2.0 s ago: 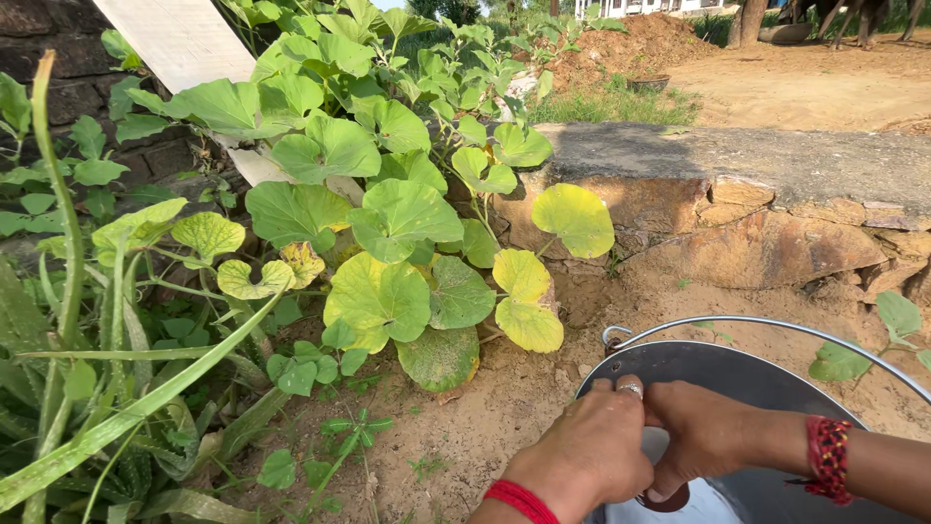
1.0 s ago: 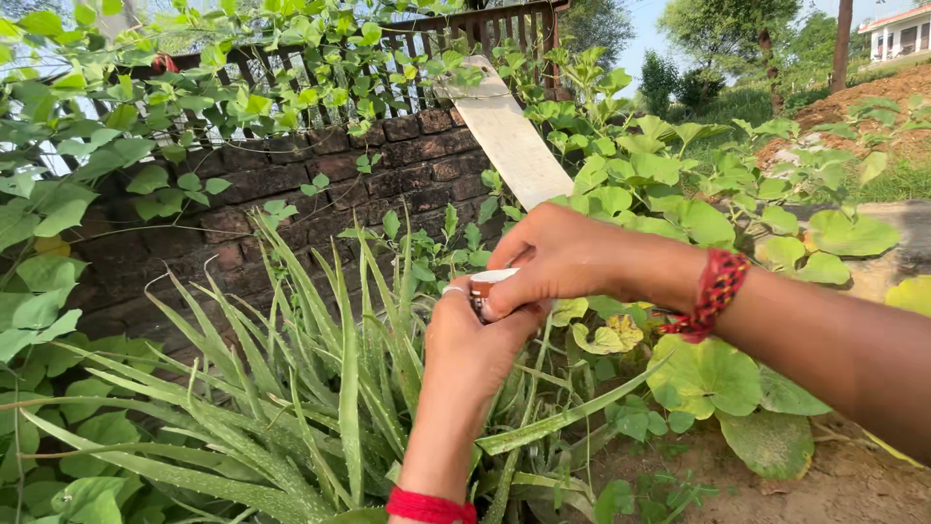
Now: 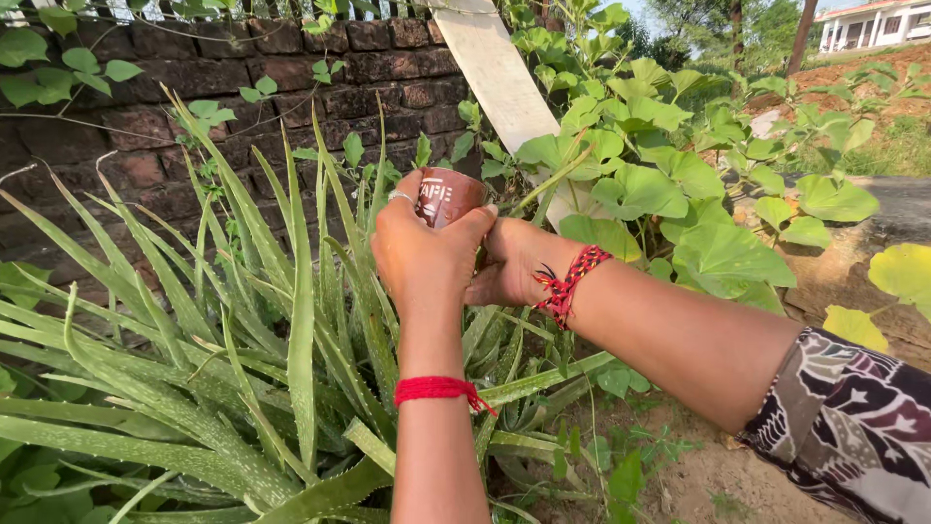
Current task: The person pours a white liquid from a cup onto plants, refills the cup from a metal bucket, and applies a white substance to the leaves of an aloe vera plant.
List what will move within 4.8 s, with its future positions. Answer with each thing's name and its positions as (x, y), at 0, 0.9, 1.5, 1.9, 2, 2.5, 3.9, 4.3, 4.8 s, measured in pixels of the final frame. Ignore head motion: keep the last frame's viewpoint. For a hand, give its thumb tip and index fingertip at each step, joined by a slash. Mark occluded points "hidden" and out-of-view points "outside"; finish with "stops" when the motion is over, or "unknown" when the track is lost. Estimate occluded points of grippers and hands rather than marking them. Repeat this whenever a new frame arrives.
small brown and white cup: (448, 201) (378, 303) (338, 296) (349, 296) (344, 299) (343, 324) (299, 303) (305, 299) (244, 327)
left hand: (484, 212)/(421, 179) (414, 317)/(381, 290) (285, 352)/(271, 304) (273, 375)/(266, 340) (282, 378)/(270, 337) (301, 383)/(284, 364) (278, 373)/(255, 348) (198, 360)/(202, 366) (260, 393)/(223, 381)
right hand: (461, 222)/(449, 241) (395, 301)/(392, 290) (307, 298)/(316, 276) (321, 298)/(328, 275) (315, 301)/(323, 279) (314, 330)/(317, 305) (272, 313)/(282, 272) (279, 309)/(288, 272) (233, 366)/(246, 292)

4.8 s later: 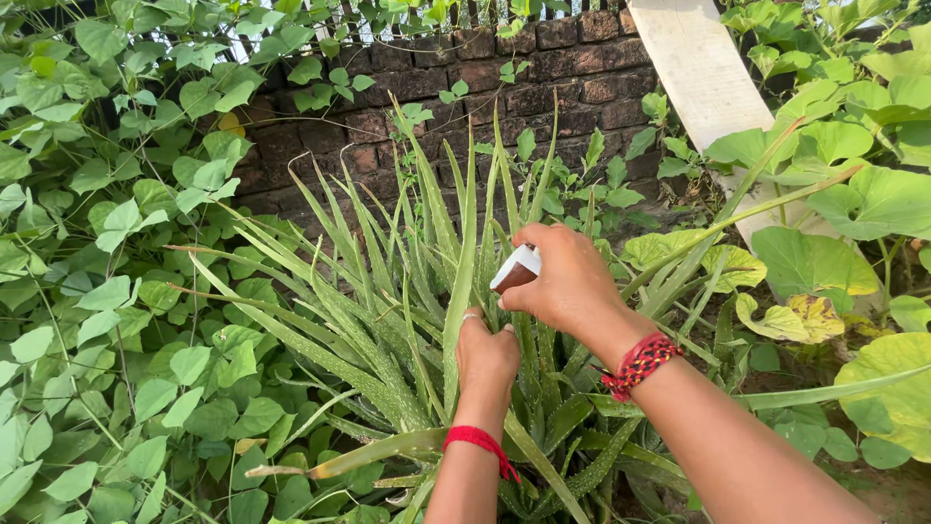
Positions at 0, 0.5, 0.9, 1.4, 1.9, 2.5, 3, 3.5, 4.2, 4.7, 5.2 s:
small brown and white cup: (518, 274) (528, 299) (539, 296) (546, 301) (549, 304) (542, 281) (540, 248) (557, 239) (581, 326) (549, 158) (548, 145)
left hand: (506, 327)/(479, 311) (515, 336)/(504, 340) (523, 340)/(510, 343) (530, 342)/(503, 350) (533, 336)/(501, 346) (525, 329)/(493, 324) (494, 251)/(490, 240) (391, 265)/(401, 280) (501, 303)/(494, 297) (535, 210)/(537, 206) (556, 203)/(544, 207)
right hand: (508, 301)/(522, 247) (508, 305)/(518, 270) (521, 296)/(528, 264) (529, 302)/(535, 274) (531, 303)/(536, 276) (525, 280)/(530, 253) (523, 240)/(523, 219) (544, 230)/(546, 201) (563, 315)/(583, 290) (533, 173)/(543, 133) (540, 165)/(544, 119)

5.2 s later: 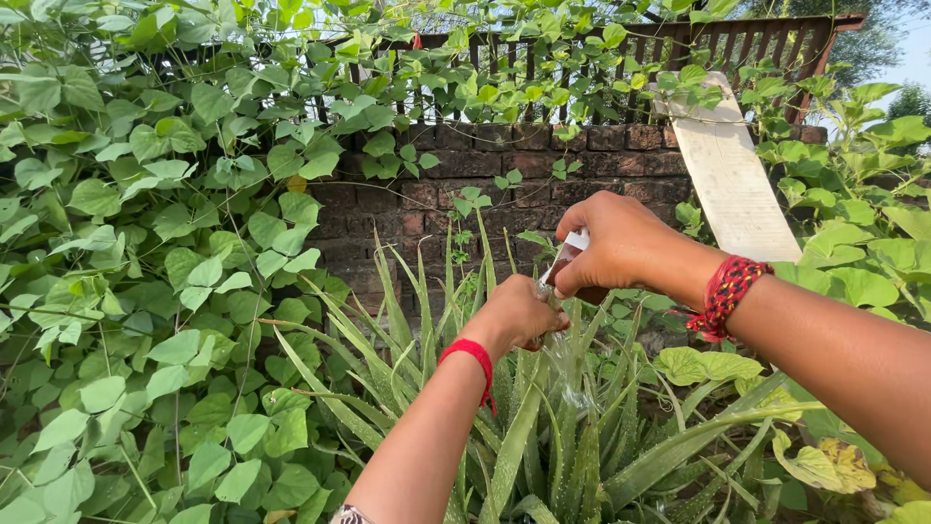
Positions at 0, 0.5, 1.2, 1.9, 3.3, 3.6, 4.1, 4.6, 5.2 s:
small brown and white cup: (572, 271) (570, 286) (563, 335) (578, 363) (593, 422) (600, 442) (621, 460) (643, 443) (682, 427)
left hand: (567, 321)/(554, 321) (540, 374)/(541, 359) (514, 452)/(515, 429) (528, 445)/(528, 423) (536, 417)/(540, 386) (528, 445)/(522, 414) (513, 453)/(494, 412) (508, 430)/(498, 415) (494, 430)/(482, 416)
right hand: (564, 292)/(568, 242) (553, 291)/(551, 272) (550, 341)/(547, 305) (566, 370)/(562, 331) (581, 421)/(577, 384) (587, 435)/(587, 399) (613, 461)/(611, 414) (638, 439)/(632, 388) (678, 427)/(661, 375)

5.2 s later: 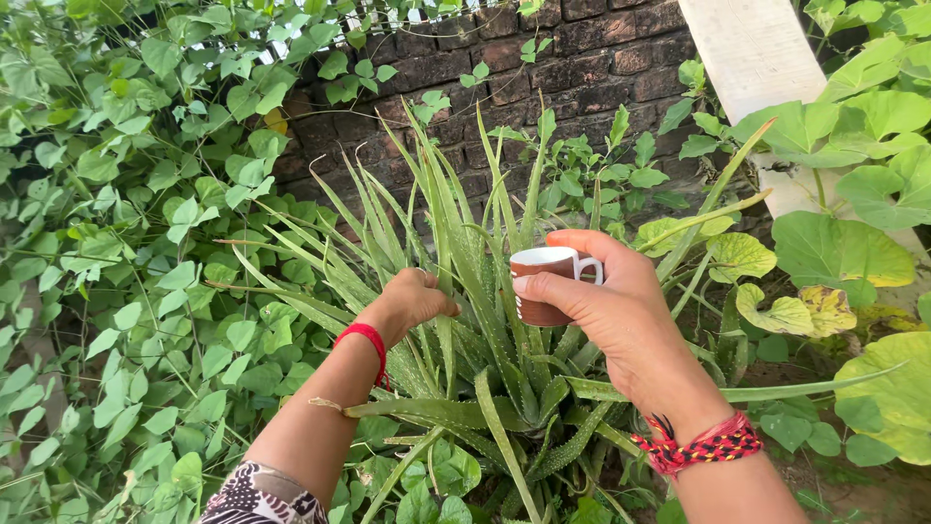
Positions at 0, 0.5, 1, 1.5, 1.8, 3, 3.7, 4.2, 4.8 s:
small brown and white cup: (545, 285) (608, 215) (616, 237) (552, 284) (539, 329) (396, 223) (427, 240) (437, 243) (443, 218)
left hand: (457, 314)/(452, 304) (534, 266)/(505, 236) (530, 276)/(496, 246) (503, 302)/(473, 283) (471, 296)/(476, 301) (407, 284)/(406, 275) (439, 295)/(433, 291) (430, 316)/(422, 307) (452, 275)/(445, 262)
right hand: (525, 283)/(541, 244) (600, 205)/(604, 177) (605, 230)/(604, 196) (538, 278)/(551, 248) (524, 321)/(543, 289) (384, 243)/(397, 197) (424, 263)/(428, 222) (433, 264)/(437, 229) (447, 240)/(441, 200)

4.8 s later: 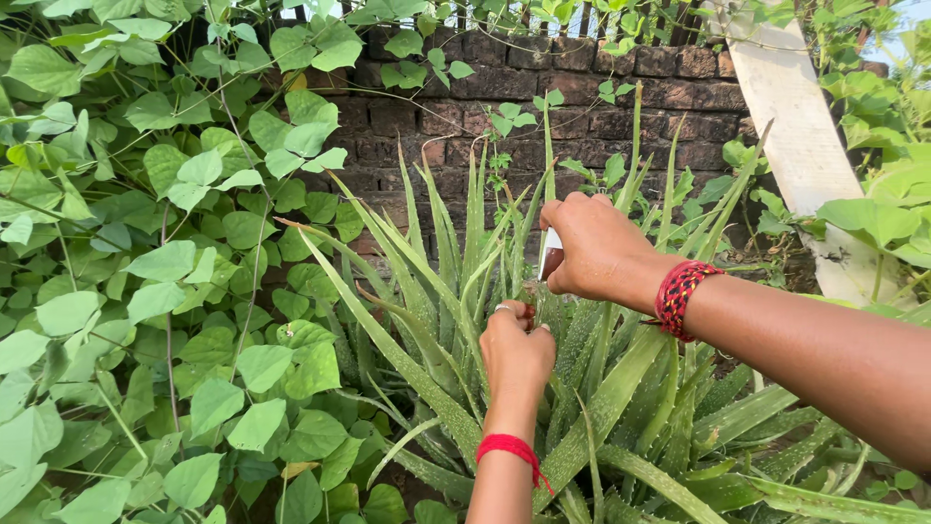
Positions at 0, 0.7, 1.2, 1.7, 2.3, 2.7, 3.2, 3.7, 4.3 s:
small brown and white cup: (554, 256) (526, 251) (564, 241) (620, 160) (628, 176) (634, 186) (776, 185) outside outside
left hand: (540, 326)/(523, 308) (545, 321)/(525, 306) (549, 282)/(543, 284) (634, 229)/(635, 230) (664, 271)/(645, 258) (653, 261)/(634, 254) (741, 217)/(723, 180) outside outside
right hand: (558, 283)/(554, 234) (539, 271)/(528, 222) (566, 271)/(560, 219) (630, 190)/(615, 133) (679, 179)/(637, 149) (650, 221)/(632, 165) (769, 214)/(781, 134) outside outside

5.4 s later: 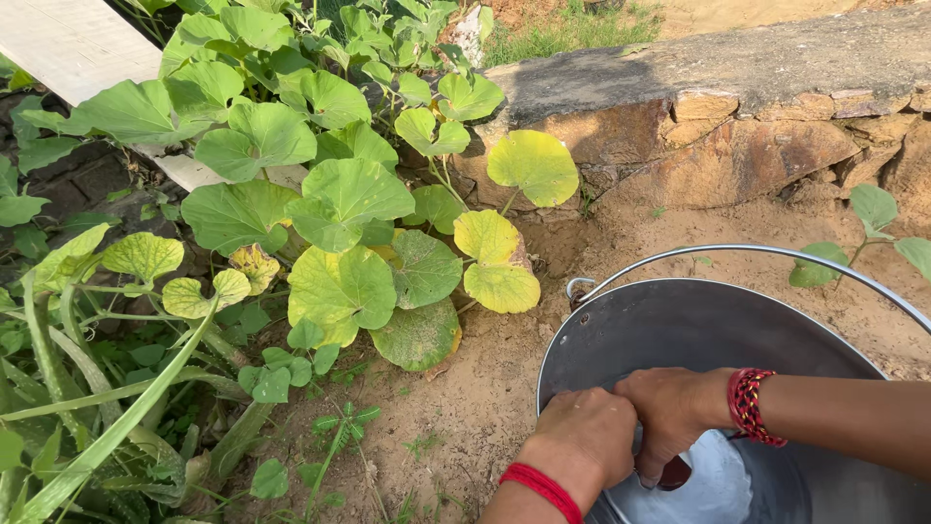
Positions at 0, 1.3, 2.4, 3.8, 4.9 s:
small brown and white cup: (666, 466) outside outside outside outside
left hand: (616, 455)/(613, 442) outside outside outside outside
right hand: (656, 484)/(630, 438) outside outside outside outside

